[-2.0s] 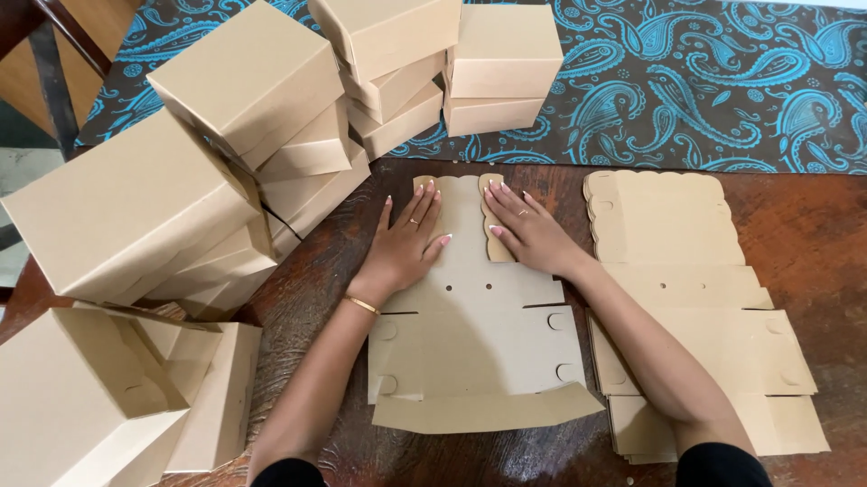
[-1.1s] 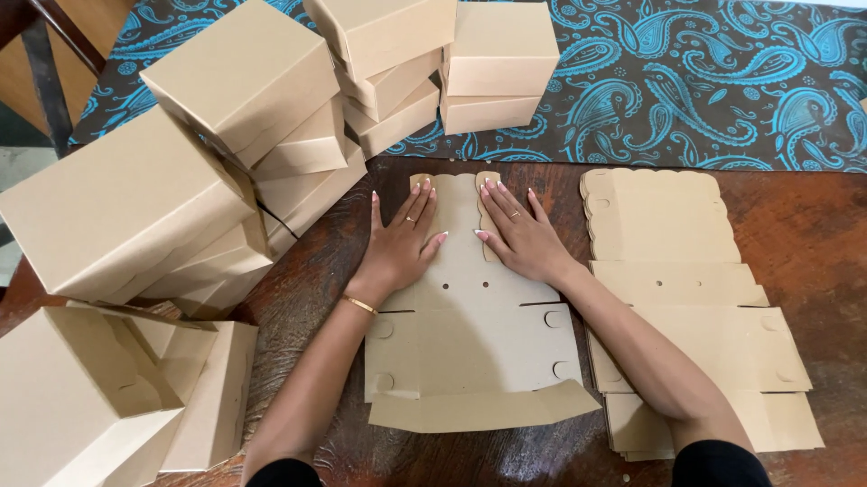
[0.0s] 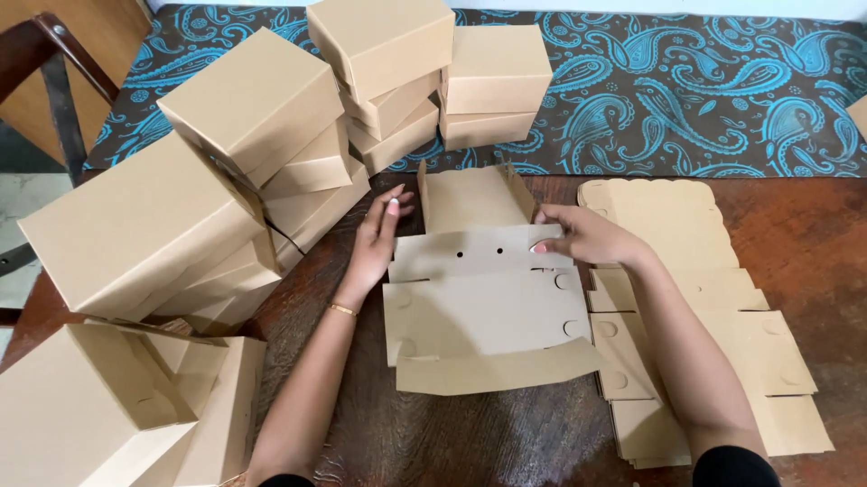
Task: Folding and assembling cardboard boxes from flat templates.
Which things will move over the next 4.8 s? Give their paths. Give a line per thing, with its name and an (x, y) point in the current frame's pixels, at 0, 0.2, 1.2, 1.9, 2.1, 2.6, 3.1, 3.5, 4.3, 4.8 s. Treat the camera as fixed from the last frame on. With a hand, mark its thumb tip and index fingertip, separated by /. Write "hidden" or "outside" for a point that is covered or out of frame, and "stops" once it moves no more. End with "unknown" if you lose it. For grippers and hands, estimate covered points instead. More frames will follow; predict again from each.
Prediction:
left hand: (394, 206)/(405, 186) (403, 221)/(416, 200) (392, 207)/(409, 191) (409, 219)/(415, 193) (387, 207)/(399, 184) (379, 245)/(405, 197) (436, 254)/(429, 208) (444, 251)/(438, 210) stops
right hand: (540, 249)/(536, 237) (534, 264)/(531, 247) (540, 227)/(534, 220) (529, 251)/(535, 238) (535, 229)/(536, 207) (563, 218)/(549, 207) (527, 245)/(523, 205) (504, 244)/(505, 205) (553, 245)/(555, 248) (560, 251)/(543, 244)

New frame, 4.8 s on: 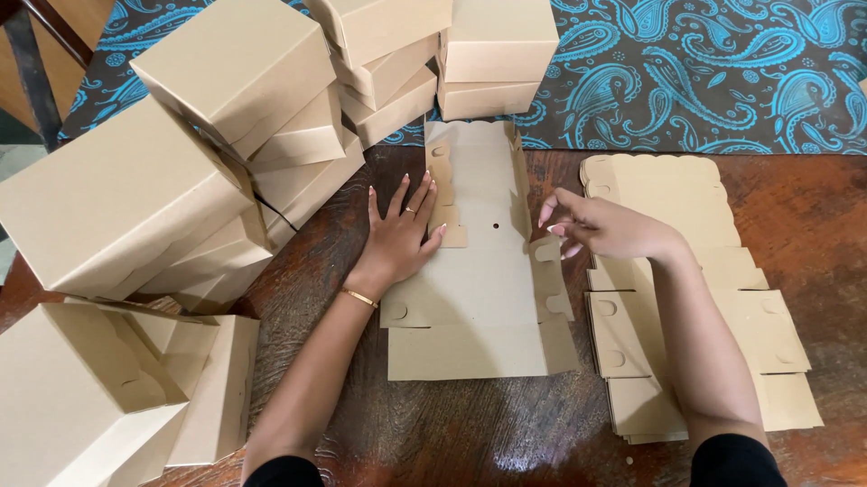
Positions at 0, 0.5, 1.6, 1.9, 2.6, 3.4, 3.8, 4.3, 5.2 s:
left hand: (443, 228)/(435, 188) (443, 229)/(434, 188) (467, 265)/(441, 202) (477, 270)/(442, 196) (481, 266)/(443, 202) (481, 264)/(442, 201) (398, 300)/(408, 203) (409, 340)/(419, 209) (457, 351)/(455, 239)
right hand: (560, 228)/(543, 221) (515, 268)/(547, 207) (495, 272)/(509, 203) (497, 269)/(501, 213) (543, 332)/(502, 228) (503, 337)/(494, 220) (500, 339)/(494, 221) (498, 337)/(495, 219) (519, 295)/(506, 235)

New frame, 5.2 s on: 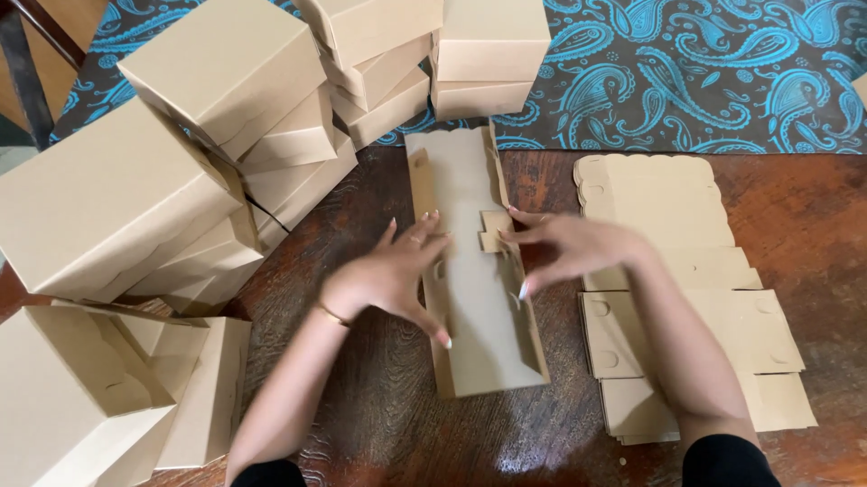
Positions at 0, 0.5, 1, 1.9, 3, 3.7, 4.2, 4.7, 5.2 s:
brown cardboard box template: (474, 261) (467, 278) (462, 303) (468, 311) (475, 325) (480, 304) stops
left hand: (450, 353)/(449, 240) (425, 200)/(415, 171) (408, 187)/(395, 170) (419, 194)/(418, 173) (430, 212)/(431, 201) (428, 203)/(430, 180) (424, 212)/(432, 190) (432, 217)/(432, 186) (430, 192)/(431, 179)
right hand: (512, 296)/(500, 235) (497, 211)/(494, 186) (503, 196)/(501, 177) (509, 196)/(501, 171) (501, 205)/(500, 196) (502, 206)/(497, 169) (503, 207)/(492, 188) (498, 219)/(492, 182) (492, 219)/(489, 173)

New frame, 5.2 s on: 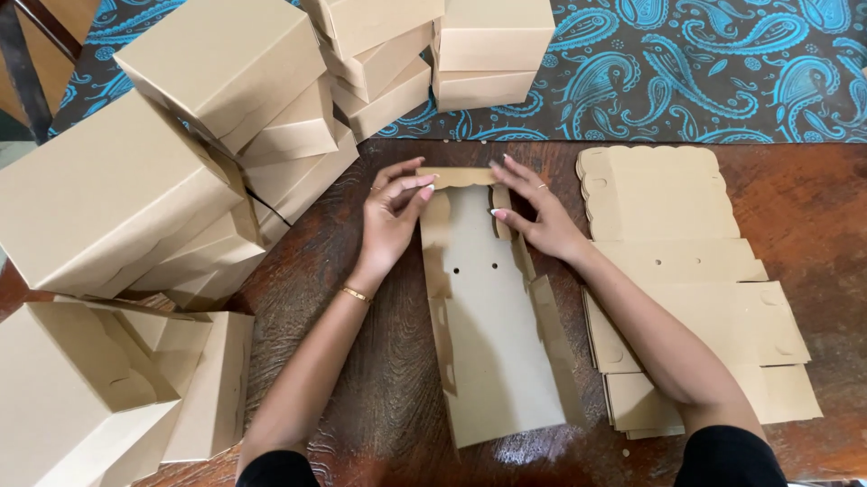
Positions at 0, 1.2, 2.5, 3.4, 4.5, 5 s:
brown cardboard box template: (484, 295) (492, 258) (472, 272) (482, 265) (501, 250) (487, 246)
left hand: (430, 189)/(432, 175) (445, 228)/(423, 139) (426, 203)/(427, 184) (428, 201)/(429, 188) (443, 218)/(443, 169) (447, 231)/(438, 190)
right hand: (494, 215)/(490, 168) (524, 188)/(523, 178) (517, 206)/(518, 209) (514, 189)/(511, 183) (523, 183)/(517, 165) (519, 196)/(506, 180)

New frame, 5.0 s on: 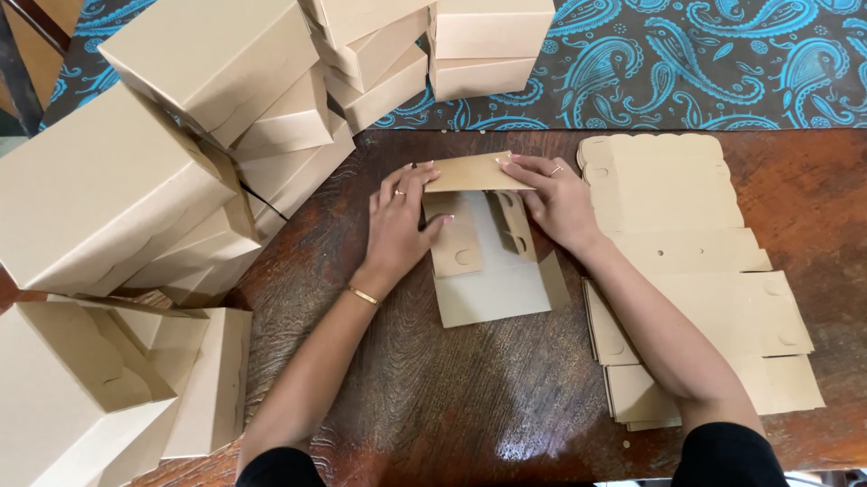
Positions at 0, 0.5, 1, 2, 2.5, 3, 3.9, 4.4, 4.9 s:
brown cardboard box template: (485, 238) (469, 227) (462, 221) (461, 198) (463, 202) (459, 194) (461, 175) (469, 178) (470, 180)
left hand: (445, 223)/(435, 182) (454, 227)/(433, 175) (427, 214)/(434, 203) (453, 232)/(444, 180) (458, 304)/(446, 189) (466, 278)/(463, 200) (456, 233)/(451, 220) (443, 201)/(436, 203) (441, 195)/(438, 190)
right hand: (517, 186)/(505, 170) (491, 216)/(484, 175) (504, 207)/(485, 198) (482, 232)/(470, 196) (493, 298)/(468, 206) (480, 296)/(463, 201) (506, 220)/(479, 203) (503, 190)/(502, 195) (503, 188)/(508, 198)

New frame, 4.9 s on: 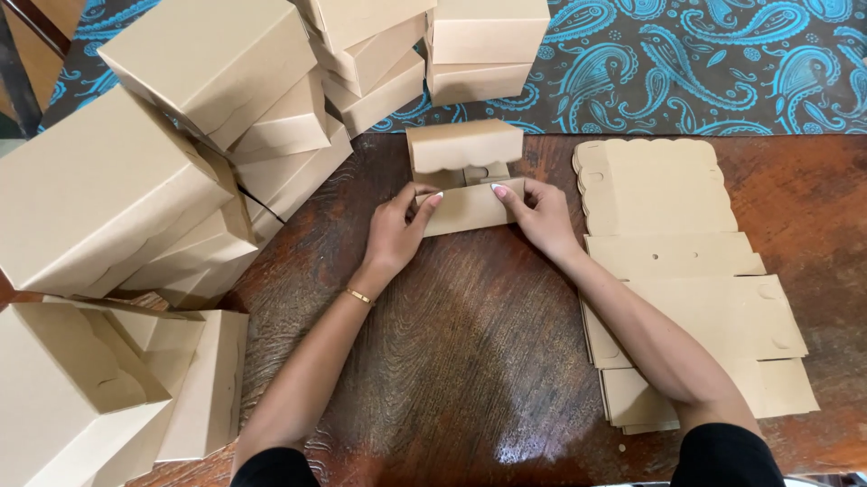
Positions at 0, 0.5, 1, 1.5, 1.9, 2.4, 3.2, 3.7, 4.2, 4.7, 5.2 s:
brown cardboard box template: (467, 183) (460, 187) (456, 173) (456, 173) (467, 181) (468, 185) (468, 212) (468, 212) (480, 292) (486, 300) (504, 274)
left hand: (438, 198)/(436, 193) (441, 204)/(427, 198) (441, 210)/(425, 175) (453, 256)/(431, 181) (439, 286)/(436, 197) (444, 265)/(438, 188) (408, 188)/(391, 155) (411, 180)/(390, 166) (424, 220)/(399, 163) (465, 170)/(472, 139) (463, 132)/(459, 110)
right hand: (500, 191)/(505, 201) (489, 204)/(499, 193) (473, 245)/(480, 185) (468, 274)/(466, 195) (462, 256)/(467, 202) (467, 276)/(470, 208) (532, 176)/(537, 163) (526, 173)/(533, 172) (496, 214)/(517, 165) (520, 181)/(519, 169) (517, 124)/(519, 135)

